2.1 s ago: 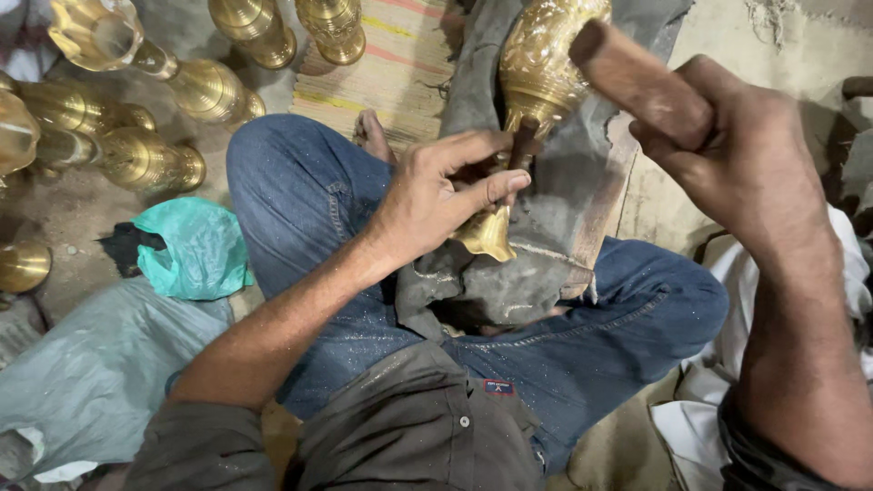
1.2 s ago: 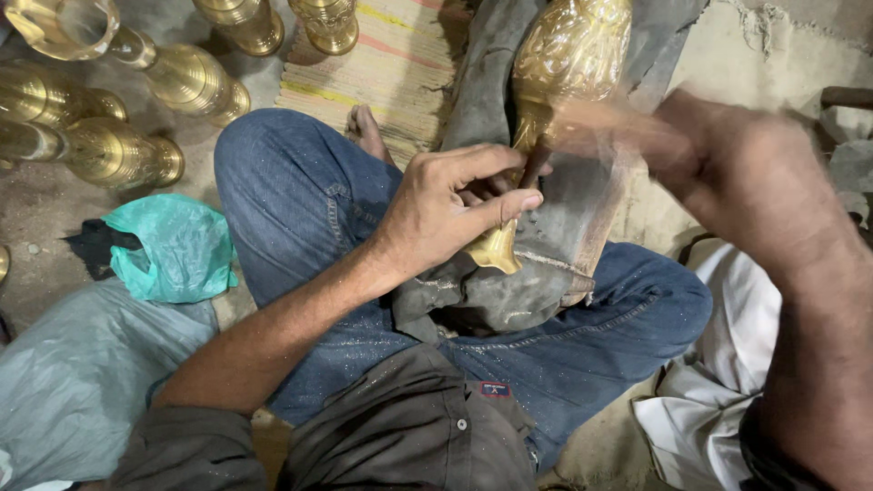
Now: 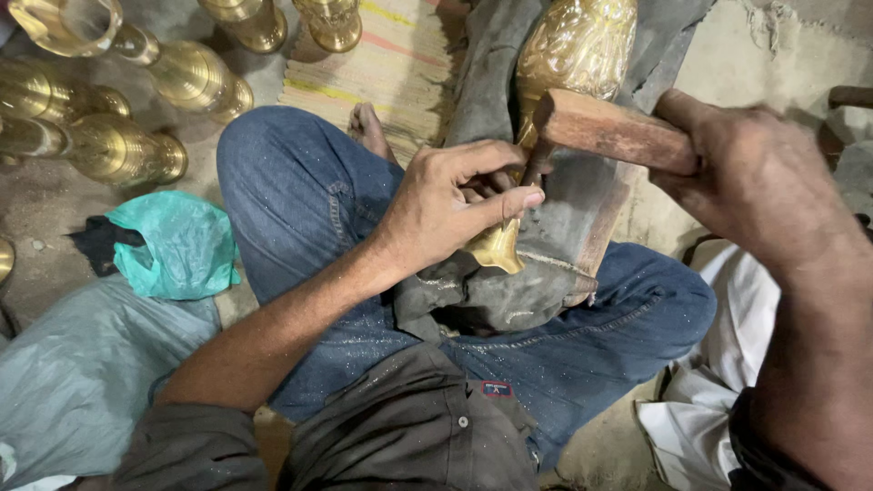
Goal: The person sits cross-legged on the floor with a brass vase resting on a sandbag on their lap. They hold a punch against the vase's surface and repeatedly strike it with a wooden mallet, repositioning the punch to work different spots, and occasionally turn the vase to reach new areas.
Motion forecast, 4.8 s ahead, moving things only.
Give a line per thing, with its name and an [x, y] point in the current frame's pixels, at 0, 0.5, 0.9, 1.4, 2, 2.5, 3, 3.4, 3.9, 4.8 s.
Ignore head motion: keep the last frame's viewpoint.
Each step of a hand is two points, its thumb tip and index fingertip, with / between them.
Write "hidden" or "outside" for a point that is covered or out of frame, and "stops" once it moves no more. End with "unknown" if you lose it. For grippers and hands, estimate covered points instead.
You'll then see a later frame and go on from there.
wooden mallet stick: [638, 138] [643, 134] [638, 137] [642, 133] [642, 123] [642, 136] [651, 121] [635, 136] [621, 137] [614, 131]
dark metal punch: [536, 165] [535, 167] [534, 167] [532, 167] [530, 165] [533, 167] [531, 164] [529, 166] [506, 158] [513, 160]
left hand: [537, 202]/[526, 174] [535, 197]/[532, 173] [531, 200]/[528, 171] [530, 199]/[535, 168] [532, 201]/[536, 166] [532, 203]/[526, 166] [530, 200]/[540, 168] [529, 198]/[527, 171] [511, 191]/[514, 147] [509, 199]/[506, 158]
right hand: [666, 174]/[669, 137] [666, 158]/[681, 125] [642, 168]/[657, 131] [662, 161]/[677, 124] [656, 165]/[680, 153] [655, 165]/[670, 125] [663, 150]/[688, 123] [652, 168]/[665, 137] [630, 163]/[662, 129] [633, 169]/[653, 127]

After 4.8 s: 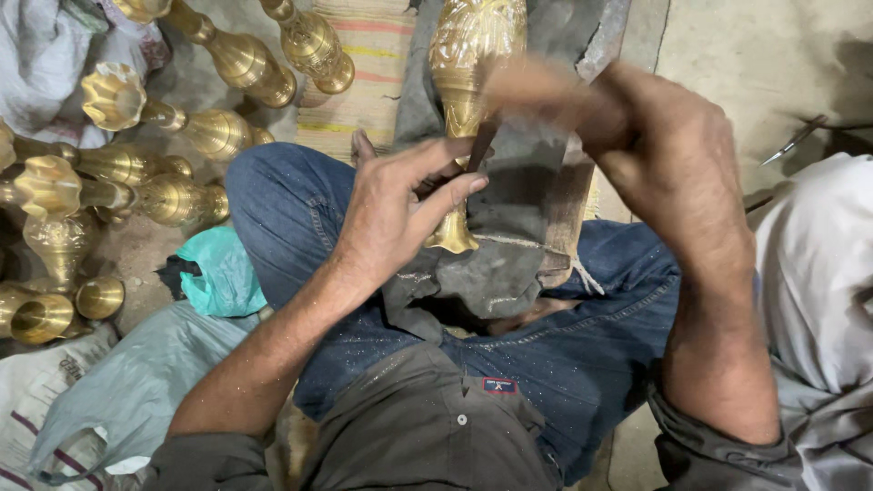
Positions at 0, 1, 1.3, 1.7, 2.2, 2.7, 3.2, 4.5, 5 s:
wooden mallet stick: [573, 106] [611, 113] [509, 252] [496, 230] [480, 230] [592, 162] [576, 182] [512, 250] [582, 214]
dark metal punch: [476, 153] [392, 129] [404, 140] [400, 144] [404, 145] [453, 145] [375, 144] [385, 148] [391, 154]
left hand: [477, 190]/[471, 153] [414, 144]/[409, 116] [424, 157]/[416, 128] [417, 162]/[411, 135] [425, 162]/[417, 134] [471, 168]/[456, 130] [399, 160]/[387, 133] [406, 165]/[398, 139] [411, 173]/[405, 146]
right hand: [604, 140]/[610, 93] [594, 147]/[632, 130] [514, 285]/[527, 231] [498, 264]/[511, 224] [490, 263]/[505, 224] [579, 204]/[610, 157] [546, 210]/[580, 194] [510, 269]/[533, 231] [531, 246]/[568, 219]

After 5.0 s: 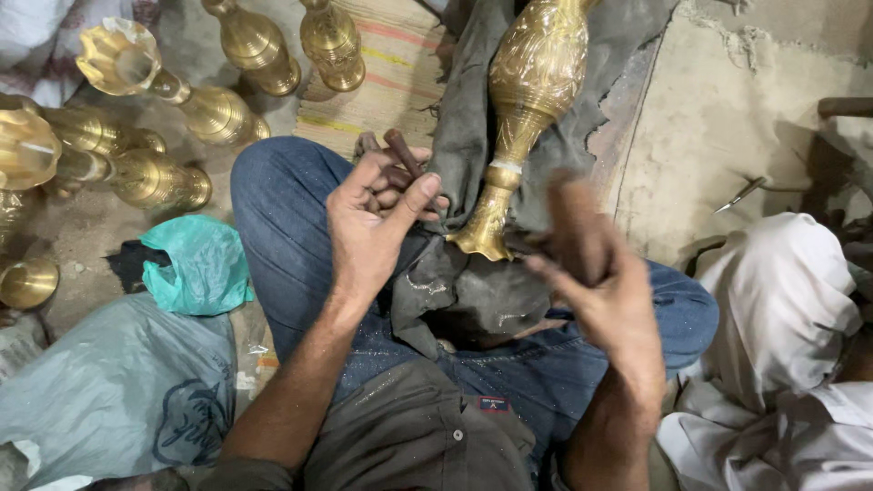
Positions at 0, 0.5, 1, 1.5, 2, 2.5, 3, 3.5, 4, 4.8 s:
wooden mallet stick: [580, 239] [592, 231] [594, 241] [577, 264] [589, 128] [583, 56] [614, 115] [660, 125] [669, 125] [646, 122]
dark metal punch: [409, 161] [422, 160] [436, 142] [476, 112] [442, 110] [491, 114] [497, 127] stops
engraved brass vase: [525, 109] [525, 109] [525, 109] [525, 109] [525, 109] [528, 94] [534, 89] stops
left hand: [428, 182]/[423, 155] [439, 182]/[435, 154] [453, 167]/[451, 141] [489, 140]/[484, 103] [462, 133]/[455, 98] [509, 130]/[509, 87] [513, 139]/[511, 105] [506, 149]/[506, 110] [502, 150]/[494, 120] [499, 154]/[499, 113]
right hand: [531, 264]/[565, 242] [550, 238]/[576, 212] [559, 245]/[571, 246] [543, 264]/[559, 251] [522, 157]/[607, 85] [494, 103]/outside [625, 141]/[648, 72] [674, 148]/[691, 109] [676, 142]/[694, 121] [681, 160]/[688, 130]

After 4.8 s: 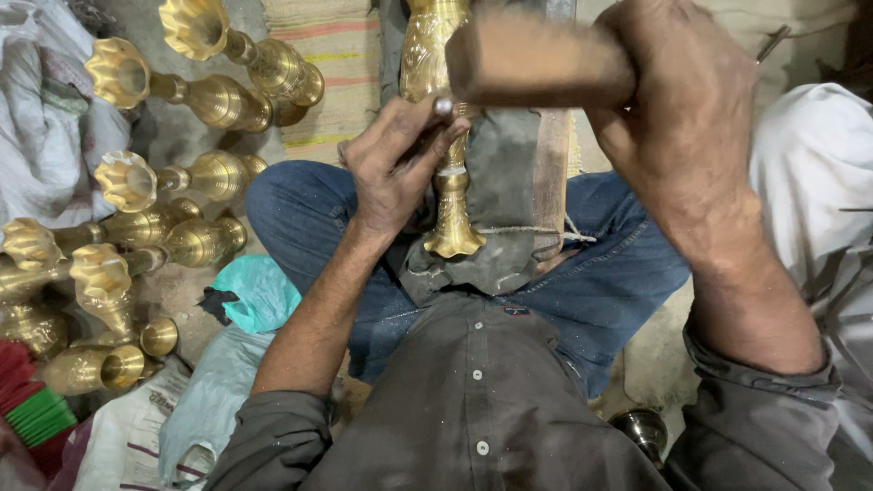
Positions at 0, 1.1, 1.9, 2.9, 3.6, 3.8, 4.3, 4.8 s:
wooden mallet stick: [580, 65] [603, 81] [601, 76] [614, 84] [607, 72] [674, 48] [612, 57] [592, 83]
dark metal punch: [442, 113] hidden hidden [436, 106] [455, 112] [458, 106] [460, 105] [454, 112]
left hand: [457, 132]/[440, 98] [455, 126]/[448, 89] [453, 128]/[443, 102] [452, 125]/[438, 93] [460, 136]/[453, 112] [468, 133]/[458, 89] stops
right hand: [628, 92]/[622, 65] [628, 104]/[627, 74] [639, 84]/[636, 75] [646, 91]/[640, 77] [642, 79]/[630, 59] [601, 81]/[641, 74] [608, 92]/[614, 58] [619, 101]/[626, 59]

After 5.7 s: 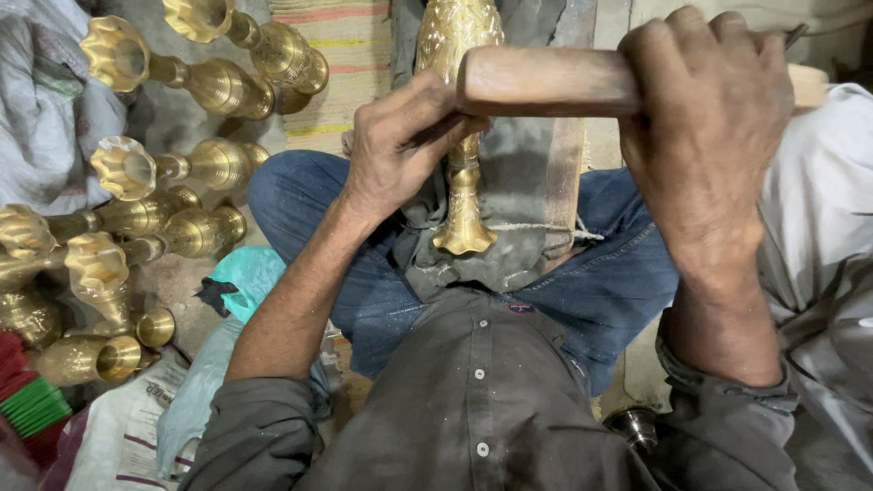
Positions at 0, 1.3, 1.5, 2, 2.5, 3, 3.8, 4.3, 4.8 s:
wooden mallet stick: [617, 83] [621, 78] [621, 72] [627, 73] [630, 75] [616, 77] [644, 59] [609, 83] [613, 79]
dark metal punch: hidden [458, 92] [480, 111] [478, 92] [479, 94] [463, 94] [458, 83] [482, 96] [493, 95]
left hand: [480, 128]/[481, 94] [472, 122]/[469, 81] [479, 133]/[476, 94] [486, 114]/[479, 73] [484, 117]/[478, 71] [470, 126]/[462, 80] [467, 118]/[468, 79] [488, 120]/[485, 85] [488, 125]/[498, 80]
right hand: [629, 97]/[642, 73] [651, 108]/[659, 76] [646, 99]/[664, 68] [650, 97]/[665, 57] [664, 103]/[672, 83] [657, 108]/[667, 84] [639, 84]/[667, 54] [645, 115]/[643, 75] [620, 95]/[655, 57]

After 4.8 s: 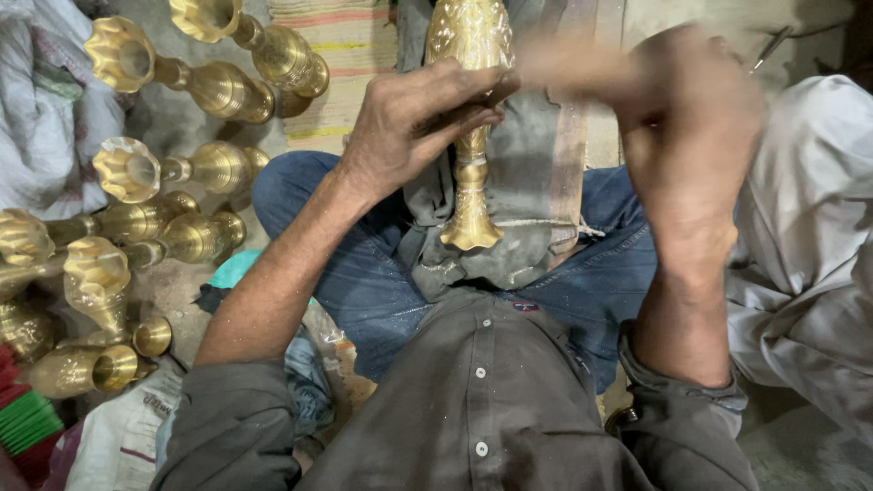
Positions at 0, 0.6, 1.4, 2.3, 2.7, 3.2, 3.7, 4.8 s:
wooden mallet stick: [614, 75] [706, 65] [621, 94] [629, 95] [696, 75] [628, 75] [609, 46] [537, 10]
dark metal punch: [496, 93] [498, 96] [490, 105] [488, 107] [512, 91] [444, 86] [454, 87] [428, 91]
left hand: [492, 123]/[502, 78] [489, 128]/[501, 84] [485, 124]/[500, 81] [494, 124]/[497, 79] [503, 125]/[515, 74] [469, 112]/[462, 69] [472, 112]/[465, 73] [450, 107]/[430, 70]
right hand: [621, 90]/[655, 53] [648, 103]/[665, 58] [643, 102]/[646, 61] [653, 104]/[675, 66] [638, 102]/[676, 73] [657, 109]/[674, 86] [665, 69]/[663, 49] [460, 83]/outside

